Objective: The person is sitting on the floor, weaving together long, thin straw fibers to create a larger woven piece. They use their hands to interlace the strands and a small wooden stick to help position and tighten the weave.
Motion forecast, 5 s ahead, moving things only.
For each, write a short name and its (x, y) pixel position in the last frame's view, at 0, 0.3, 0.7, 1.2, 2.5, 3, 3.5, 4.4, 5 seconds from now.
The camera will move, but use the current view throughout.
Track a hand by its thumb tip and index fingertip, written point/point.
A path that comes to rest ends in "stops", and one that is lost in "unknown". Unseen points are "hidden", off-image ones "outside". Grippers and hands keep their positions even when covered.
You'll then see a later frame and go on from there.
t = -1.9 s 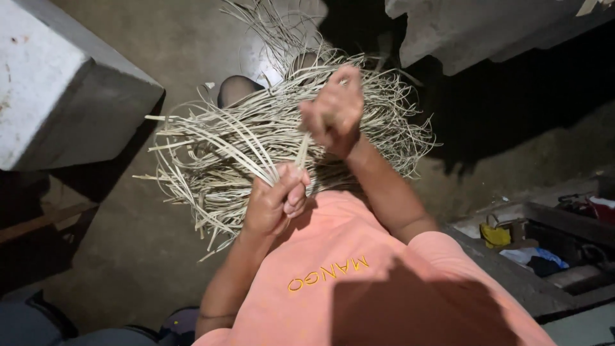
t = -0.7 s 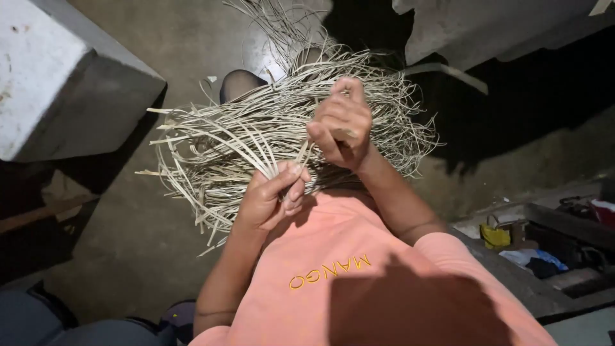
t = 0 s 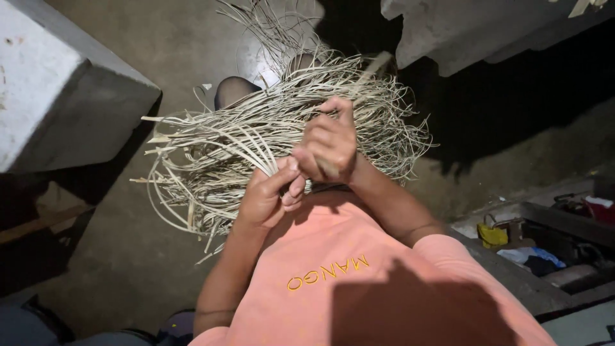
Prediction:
flat wooden stick: (327, 167) (335, 109) (354, 115) (364, 66) (340, 94) (430, 71) (296, 148) (389, 129) (373, 86)
small bunch of straw strips: (274, 170) (275, 183) (263, 183) (270, 220) (250, 205) (210, 191) (256, 190) (242, 183) (190, 217)
left hand: (293, 167)/(297, 173) (299, 179)/(308, 186) (282, 173)/(293, 180) (290, 209)/(299, 215) (264, 199)/(275, 198) (234, 190)/(242, 191) (280, 183)/(263, 210) (256, 177)/(266, 181) (191, 216)/(202, 214)
right hand: (293, 148)/(304, 155) (318, 84)/(323, 111) (337, 109)/(322, 107) (350, 42)/(351, 66) (331, 66)/(348, 72) (431, 42)/(418, 54) (269, 134)/(287, 143) (376, 118)/(362, 117) (374, 53)/(376, 74)

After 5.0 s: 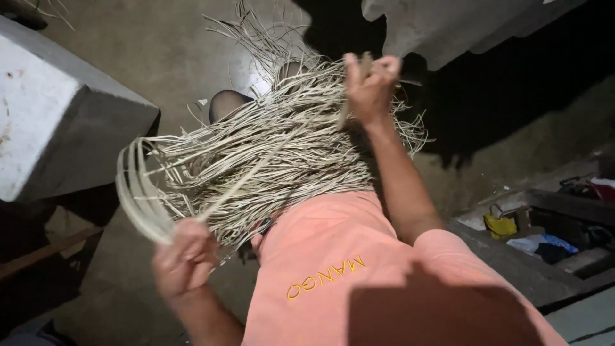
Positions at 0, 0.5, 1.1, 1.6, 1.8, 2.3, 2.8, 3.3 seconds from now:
flat wooden stick: (354, 91) (365, 119) (320, 130) (315, 127) (317, 95) (405, 72) (314, 106) (305, 126)
small bunch of straw strips: (184, 235) (30, 231) (242, 91) (286, 141) (289, 141) (221, 151) (269, 120) (280, 127)
left hand: (186, 235)/(197, 231) (27, 231)/(2, 235) (245, 106)/(256, 112) (279, 144)/(285, 155) (277, 156)/(282, 174) (26, 268)/(28, 267) (277, 132)/(282, 114) (294, 141)/(286, 132)
right hand: (350, 59)/(356, 80) (374, 78)/(360, 104) (331, 101)/(306, 112) (281, 118)/(277, 138) (295, 80)/(298, 111) (411, 36)/(398, 59) (293, 91)/(318, 115) (294, 118)/(305, 125)

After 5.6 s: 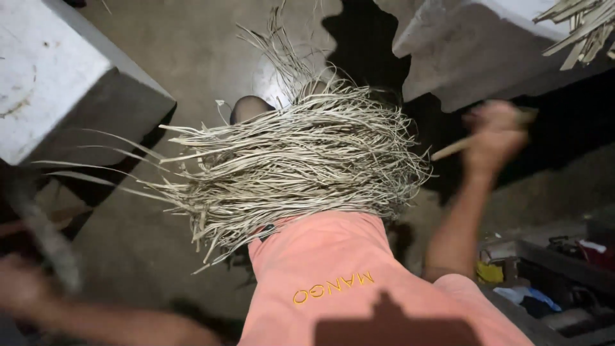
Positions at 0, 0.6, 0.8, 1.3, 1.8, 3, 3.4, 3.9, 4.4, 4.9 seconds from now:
flat wooden stick: (480, 136) (281, 182) (268, 180) (332, 167) hidden (334, 161) (334, 168) (336, 168) (336, 165) (310, 155)
small bunch of straw strips: hidden (231, 170) (229, 170) (163, 215) (260, 148) hidden hidden hidden hidden hidden
small bunch of straw strips: hidden hidden hidden hidden hidden hidden hidden hidden (216, 159) (233, 170)
right hand: (495, 108)/(486, 106) (256, 182)/(246, 176) (265, 178)/(254, 180) (302, 176)/(291, 169) (466, 99)/(472, 105) (326, 162)/(324, 157) (323, 173)/(320, 162) (325, 167)/(321, 162) (323, 161)/(321, 158) (299, 150)/(294, 145)

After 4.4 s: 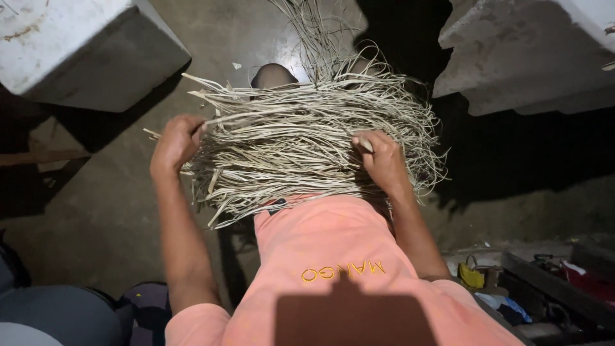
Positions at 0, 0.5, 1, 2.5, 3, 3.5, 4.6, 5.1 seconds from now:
flat wooden stick: (369, 148) (345, 132) (330, 145) (533, 196) hidden hidden (335, 158) (343, 145)
small bunch of straw strips: (240, 117) (259, 131) (262, 144) (290, 174) (327, 129) (361, 86) (281, 67) (113, 67)
left hand: (207, 125)/(208, 123) (195, 137)/(198, 146) (187, 167)/(187, 167) unknown
right hand: (356, 142)/(354, 138) (335, 125)/(331, 118) (295, 148)/(289, 125) (483, 203)/(480, 199) unknown

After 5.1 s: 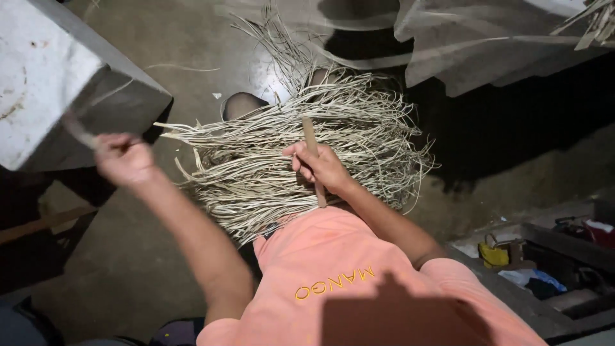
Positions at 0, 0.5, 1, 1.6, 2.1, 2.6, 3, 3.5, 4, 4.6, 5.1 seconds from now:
flat wooden stick: (314, 161) (309, 116) (323, 131) (324, 87) (310, 113) (305, 118) (297, 122) (311, 151) (296, 115) (311, 44) (298, 87)
small bunch of straw strips: (91, 135) (277, 100) (283, 103) (256, 98) (282, 89) (293, 88) (203, 102) (190, 100) (227, 87) (272, 76) (254, 57)
large bundle of straw fibers: (296, 154) (296, 154) (296, 154) (296, 154) (296, 154) (295, 164) (296, 170) (295, 180) (291, 162) stops
left hand: (111, 142)/(101, 137) (274, 103)/(282, 101) (294, 107)/(300, 111) (261, 106)/(272, 116) (278, 107)/(282, 116) (283, 105)/(286, 109) (211, 128)/(221, 133) (194, 134)/(193, 132) (238, 112)/(242, 110) (246, 139)/(252, 140) (247, 98)/(251, 110)
right hand: (297, 148)/(285, 155) (287, 128)/(293, 119) (305, 118)/(300, 126) (325, 96)/(311, 81) (304, 117)/(296, 111) (303, 121)/(291, 114) (283, 129)/(282, 123) (298, 156)/(303, 149) (298, 119)/(283, 108) (286, 33)/(285, 43) (284, 65)/(277, 88)

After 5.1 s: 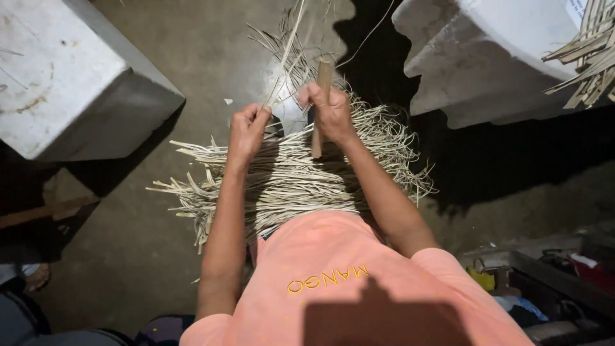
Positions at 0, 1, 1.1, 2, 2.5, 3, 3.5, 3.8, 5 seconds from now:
flat wooden stick: (321, 108) (303, 110) (315, 97) (330, 112) (311, 149) (299, 129) (369, 73) (311, 146) (376, 66)
small bunch of straw strips: (281, 73) (290, 115) (296, 124) (304, 136) (297, 148) (303, 147) (316, 146) (303, 148) (314, 158)
left hand: (269, 112)/(271, 123) (289, 146)/(287, 159) (291, 157)/(290, 170) (293, 175)/(294, 186) (296, 163)/(288, 177) (301, 156)/(293, 174) (293, 182)/(298, 187) (299, 163)/(294, 168) (278, 214)/(268, 228)
right hand: (310, 86)/(300, 106) (290, 86)/(291, 103) (306, 72)/(309, 95) (321, 85)/(326, 74) (289, 133)/(296, 127) (277, 116)/(289, 122) (357, 51)/(362, 70) (281, 137)/(278, 127) (366, 40)/(374, 55)

